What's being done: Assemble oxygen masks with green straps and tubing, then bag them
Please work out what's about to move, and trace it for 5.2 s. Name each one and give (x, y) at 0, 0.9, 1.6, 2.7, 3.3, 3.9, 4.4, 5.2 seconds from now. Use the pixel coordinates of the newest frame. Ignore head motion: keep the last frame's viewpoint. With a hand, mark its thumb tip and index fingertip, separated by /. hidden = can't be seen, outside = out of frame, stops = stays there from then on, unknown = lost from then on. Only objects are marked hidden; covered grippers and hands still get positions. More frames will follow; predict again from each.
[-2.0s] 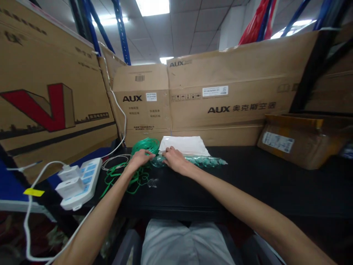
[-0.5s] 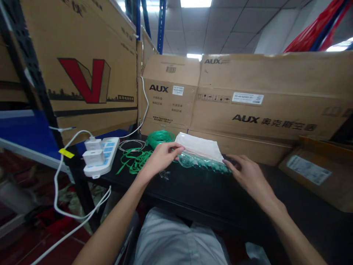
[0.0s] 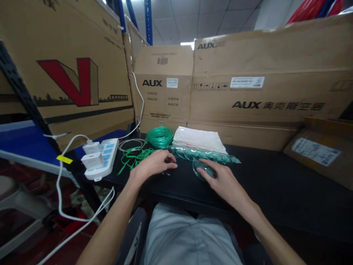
clear green oxygen mask: (202, 169) (201, 175) (205, 175) (206, 175) (209, 178) stops
left hand: (177, 165)/(177, 163) (186, 168)/(186, 171) (184, 177)/(188, 175) (196, 170)/(196, 172) (200, 176)/(200, 173) (198, 167)/(199, 171) (201, 171)/(200, 171) (203, 169)/(202, 171)
right hand: (198, 169)/(197, 161) (199, 177)/(196, 167) (205, 180)/(201, 169) (205, 179)/(202, 167) (205, 178)/(200, 172) (206, 175)/(202, 170) stops

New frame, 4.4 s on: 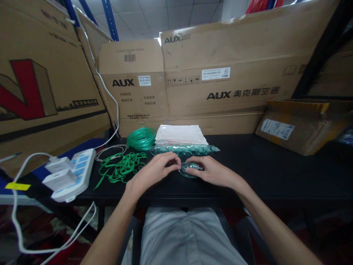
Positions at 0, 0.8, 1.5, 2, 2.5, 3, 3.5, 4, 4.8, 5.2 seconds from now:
clear green oxygen mask: (190, 170) (190, 170) (189, 172) (189, 173) (187, 173) (187, 174) (187, 174) (187, 173) (187, 163) (188, 152)
small metal nose clip: (181, 166) (182, 164) (181, 168) (180, 171) (179, 168) (181, 170) (181, 170) (181, 169) (180, 162) (179, 148)
left hand: (181, 167)/(181, 167) (181, 165)/(181, 167) (179, 171)/(178, 173) (180, 173)/(176, 171) (178, 166)/(178, 167) (179, 170)/(179, 170) (180, 170)/(181, 168) (180, 169)/(180, 167) (180, 161)/(176, 157) (180, 149)/(182, 155)
right hand: (186, 170)/(183, 167) (186, 170)/(184, 168) (185, 172)/(182, 169) (184, 173)/(181, 170) (185, 174)/(182, 172) (184, 174)/(181, 173) (184, 175)/(181, 173) (185, 174)/(181, 172) (186, 169)/(180, 159) (186, 159)/(183, 146)

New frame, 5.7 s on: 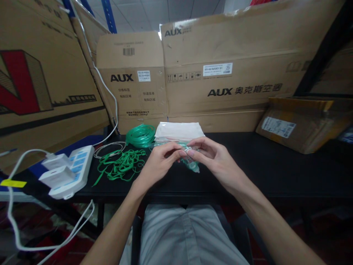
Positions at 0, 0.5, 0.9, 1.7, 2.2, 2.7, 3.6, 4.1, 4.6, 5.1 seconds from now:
clear green oxygen mask: (189, 158) (187, 159) (188, 158) (191, 158) (195, 157) (194, 150) (184, 153) (184, 153) (183, 155) (179, 157)
small metal nose clip: (186, 149) (185, 151) (185, 152) (187, 152) (193, 150) (184, 142) (184, 147) (184, 145) (186, 146) (190, 152)
left hand: (187, 152)/(185, 158) (183, 150)/(181, 154) (185, 152)/(180, 156) (185, 151)/(182, 157) (189, 149)/(186, 159) (188, 145)/(185, 155) (181, 145)/(182, 145) (180, 148)/(177, 149) stops
right hand: (188, 152)/(188, 148) (189, 156)/(184, 154) (184, 157)/(184, 153) (186, 156)/(187, 157) (196, 147)/(192, 148) (186, 153)/(183, 142) (184, 160)/(183, 145) (191, 153)/(182, 141) (189, 154)/(181, 153) (181, 153)/(180, 150)

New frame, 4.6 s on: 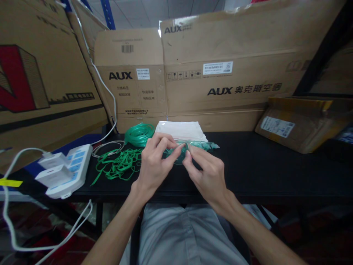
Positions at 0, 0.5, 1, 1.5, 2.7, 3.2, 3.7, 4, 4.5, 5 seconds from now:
clear green oxygen mask: (183, 154) (179, 157) (195, 157) (190, 163) (191, 165) (191, 165) (191, 165) (191, 165) hidden hidden
green elastic strap: hidden hidden hidden hidden (107, 123) (71, 114) (165, 165) (173, 168) (166, 170) (166, 177)
small metal nose clip: (186, 145) (189, 151) (191, 155) (186, 164) (186, 164) (186, 164) (186, 164) hidden hidden hidden
left hand: (181, 146)/(176, 150) (178, 145)/(175, 148) (131, 150)/(126, 151) unknown
right hand: (188, 154)/(181, 152) (181, 152)/(180, 149) (190, 164)/(189, 152) (190, 168)/(186, 159) (116, 151)/(119, 154) (138, 140)/(139, 145) (185, 157)/(178, 156) (184, 163)/(182, 162) (179, 170)/(180, 171) (184, 164)/(181, 167)

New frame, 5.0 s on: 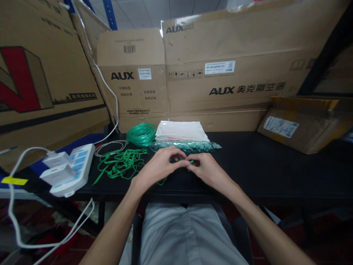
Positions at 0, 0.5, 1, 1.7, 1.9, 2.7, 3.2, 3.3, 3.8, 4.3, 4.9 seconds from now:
clear green oxygen mask: hidden hidden (190, 163) (198, 152) (197, 151) (193, 153) (193, 153) (193, 153) (192, 152) (190, 153) (189, 155)
green elastic strap: (167, 177) (168, 172) (167, 174) (167, 170) (167, 170) (166, 173) (165, 173) (165, 173) (178, 159) (181, 157) (182, 157)
left hand: (189, 162)/(187, 160) (184, 153)/(183, 160) (186, 155)/(187, 156) (181, 151)/(183, 153) (183, 152)/(185, 154) (185, 153)/(187, 155) (185, 154)/(187, 156) (185, 154)/(187, 156) (191, 159)/(190, 142) (190, 159)/(191, 150) (190, 159)/(191, 152)
right hand: (185, 164)/(182, 167) (182, 160)/(183, 170) (181, 165)/(177, 165) (194, 153)/(195, 151) (193, 148)/(194, 149) (189, 152)/(192, 150) (189, 153)/(194, 150) (189, 154)/(195, 150) (191, 153)/(197, 150) (192, 150)/(194, 149) (190, 153)/(188, 156)

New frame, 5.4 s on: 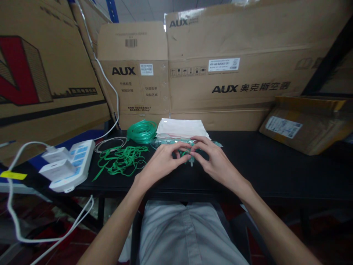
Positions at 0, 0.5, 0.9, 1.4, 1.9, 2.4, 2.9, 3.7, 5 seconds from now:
clear green oxygen mask: (190, 154) (189, 157) (189, 157) (179, 153) (189, 153) (196, 155) (205, 172) (209, 157) (203, 156)
green elastic strap: (184, 155) (185, 157) (185, 157) (185, 149) (178, 162) (181, 166) (198, 182) (192, 175) (189, 171)
left hand: (191, 156)/(193, 150) (190, 158)/(195, 152) (189, 159)/(194, 154) (180, 153)/(184, 148) (186, 153)/(188, 147) (183, 146)/(188, 144) (195, 169)/(200, 163) (191, 157)/(191, 153) (192, 153)/(192, 155)
right hand: (193, 153)/(192, 155) (191, 155)/(189, 157) (195, 154)/(188, 155) (213, 147)/(209, 149) (200, 152)/(198, 150) (196, 166)/(189, 145) (214, 187)/(197, 168) (214, 173)/(211, 153) (206, 170)/(206, 151)

